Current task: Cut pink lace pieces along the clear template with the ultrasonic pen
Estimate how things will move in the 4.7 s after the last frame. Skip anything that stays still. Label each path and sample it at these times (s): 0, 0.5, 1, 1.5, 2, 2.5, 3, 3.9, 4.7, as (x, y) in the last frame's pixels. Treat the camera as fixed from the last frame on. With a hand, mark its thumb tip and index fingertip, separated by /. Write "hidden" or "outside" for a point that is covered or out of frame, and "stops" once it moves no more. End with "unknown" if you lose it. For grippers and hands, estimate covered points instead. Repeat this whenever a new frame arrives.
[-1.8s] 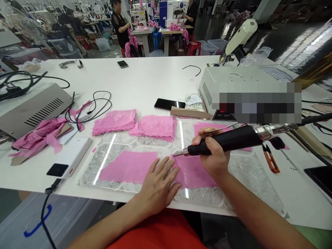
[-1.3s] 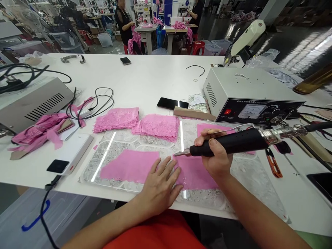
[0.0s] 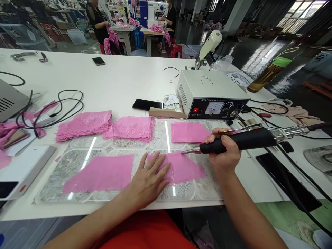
black ultrasonic pen: (243, 140) (264, 150) (279, 158) (242, 144) (238, 143) (290, 166) (291, 171) (287, 170) (268, 164)
left hand: (167, 178)/(170, 165) (182, 178)/(184, 163) (180, 177)/(183, 163) (182, 179)/(183, 162) stops
right hand: (223, 137)/(222, 133) (244, 148)/(238, 143) (254, 152)/(250, 147) (221, 139)/(222, 136) (218, 138)/(220, 137) (261, 159)/(257, 152) (260, 164)/(259, 158) (256, 163)/(254, 156) (242, 158)/(242, 154)

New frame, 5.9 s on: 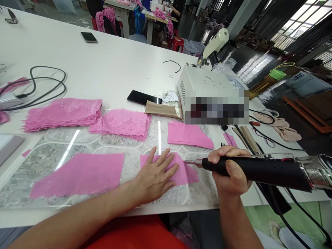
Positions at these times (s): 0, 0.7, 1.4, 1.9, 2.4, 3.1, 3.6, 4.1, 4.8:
black ultrasonic pen: (254, 170) (236, 160) (225, 159) (221, 159) (207, 159) (193, 161) (177, 160) (173, 164) (178, 172)
left hand: (176, 183)/(178, 166) (147, 183)/(154, 170) (146, 184)/(149, 169) (146, 185)/(149, 169) (147, 185)/(149, 170) (141, 197)/(144, 179) (139, 200)/(143, 184) (139, 203)/(143, 188) (137, 211)/(143, 196)
right hand: (227, 162)/(229, 158) (212, 151)/(215, 146) (206, 151)/(208, 145) (202, 151)/(205, 148) (191, 150)/(193, 146) (178, 152)/(181, 147) (166, 154)/(169, 148) (165, 159)/(167, 152) (171, 169)/(171, 161)

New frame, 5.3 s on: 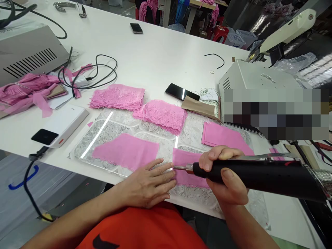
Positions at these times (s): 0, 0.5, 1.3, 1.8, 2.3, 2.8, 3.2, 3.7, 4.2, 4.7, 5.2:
black ultrasonic pen: (257, 176) (305, 178) outside (299, 195) (266, 198) (241, 201) stops
pink lace piece with mesh lining: (191, 176) (191, 176) (191, 176) (194, 164) (187, 173) (149, 156) (140, 152) (128, 154) (124, 158) (117, 153) (106, 87)
pink lace piece with mesh lining: (127, 152) (127, 152) (127, 152) (127, 152) (127, 152) (127, 152) (127, 152) (127, 153) (126, 154) (125, 155) (115, 91)
left hand: (169, 196)/(177, 184) (170, 192)/(179, 182) (188, 175)/(193, 165) (234, 203)/(226, 200) (219, 158)/(221, 165) (130, 131)/(128, 132) (110, 139)/(110, 139) (91, 152)/(95, 152) (86, 156)/(92, 154) (78, 142)/(82, 149) (85, 87)/(88, 91)
right hand: (223, 168)/(223, 159) (257, 163)/(259, 155) (284, 163)/(288, 158) unknown

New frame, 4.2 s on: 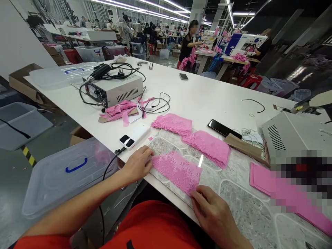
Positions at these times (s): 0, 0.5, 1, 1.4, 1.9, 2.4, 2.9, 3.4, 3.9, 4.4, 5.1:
pink lace piece with mesh lining: (176, 171) (179, 165) (173, 114) (171, 119) stops
pink lace piece with mesh lining: (177, 168) (179, 169) (173, 117) hidden hidden hidden hidden hidden hidden hidden hidden
thin pink lace piece: hidden hidden hidden hidden (203, 139) (193, 160) (182, 164) stops
left hand: (150, 160)/(153, 159) (154, 148)/(153, 153) (158, 111)/(158, 114) (187, 143)/(189, 137) (194, 132)/(197, 133) (174, 152)/(178, 156) (184, 140)/(183, 141) (188, 139)/(189, 134) (185, 135)/(186, 138) stops
right hand: (196, 197)/(190, 195) (203, 169)/(204, 176) (193, 116)/(190, 118) (208, 143)/(206, 140) (210, 147)/(210, 141) (208, 179)/(201, 175) (204, 146)/(201, 146) (203, 148)/(200, 148) (190, 140)/(188, 140) (192, 138)/(193, 143) (194, 136)/(195, 141)

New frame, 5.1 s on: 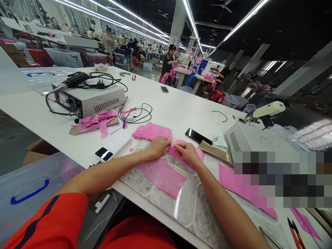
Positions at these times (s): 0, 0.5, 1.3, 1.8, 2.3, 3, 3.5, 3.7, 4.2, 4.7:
thin pink lace piece: (182, 149) (183, 151) (223, 168) (220, 205) stops
pink mesh lining piece: hidden hidden hidden hidden hidden hidden hidden (254, 182) (251, 184) (231, 207)
pink mesh lining piece: hidden hidden hidden hidden hidden hidden hidden (248, 180) (245, 181) (224, 205)
left hand: (167, 146)/(168, 147) (169, 151)/(169, 153) (201, 169)/(202, 168) (208, 212)/(214, 203) (221, 184)/(220, 187) (231, 178)/(229, 173) (230, 174)/(225, 174) (234, 180)/(234, 175) (241, 174)/(235, 177) (207, 208)/(204, 212)
right hand: (174, 146)/(175, 150) (178, 141)/(178, 145) (242, 172)/(238, 174) (244, 218)/(243, 212) (258, 217)/(253, 210) (259, 198)/(252, 197) (240, 182)/(236, 181) (242, 181)/(237, 182) (251, 189)/(247, 186) (254, 233)/(244, 223)

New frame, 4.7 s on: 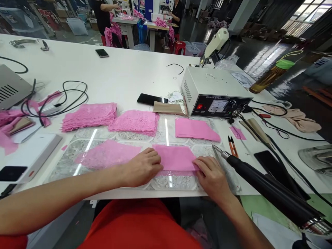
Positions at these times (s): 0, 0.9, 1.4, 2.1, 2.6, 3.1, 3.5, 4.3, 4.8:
pink mesh lining piece: (175, 158) (172, 154) (173, 152) (174, 162) stops
pink mesh lining piece: (175, 157) (169, 152) (168, 150) (171, 152) (161, 154) (128, 154) (116, 157) (109, 162) (113, 161)
left hand: (159, 168)/(159, 172) (203, 172)/(200, 169) (199, 164)/(196, 172) (200, 160)/(201, 165) (147, 136)/(145, 142) (108, 140)/(106, 145) (88, 148)/(88, 152) (74, 164)/(80, 164) (87, 171)/(96, 173)
right hand: (199, 165)/(192, 162) (206, 168)/(201, 161) (206, 165)/(204, 162) (216, 171)/(210, 163) (197, 172)/(195, 167) (145, 167)/(146, 167) (138, 164)/(137, 169) (132, 176)/(127, 176) (136, 169)/(133, 170)

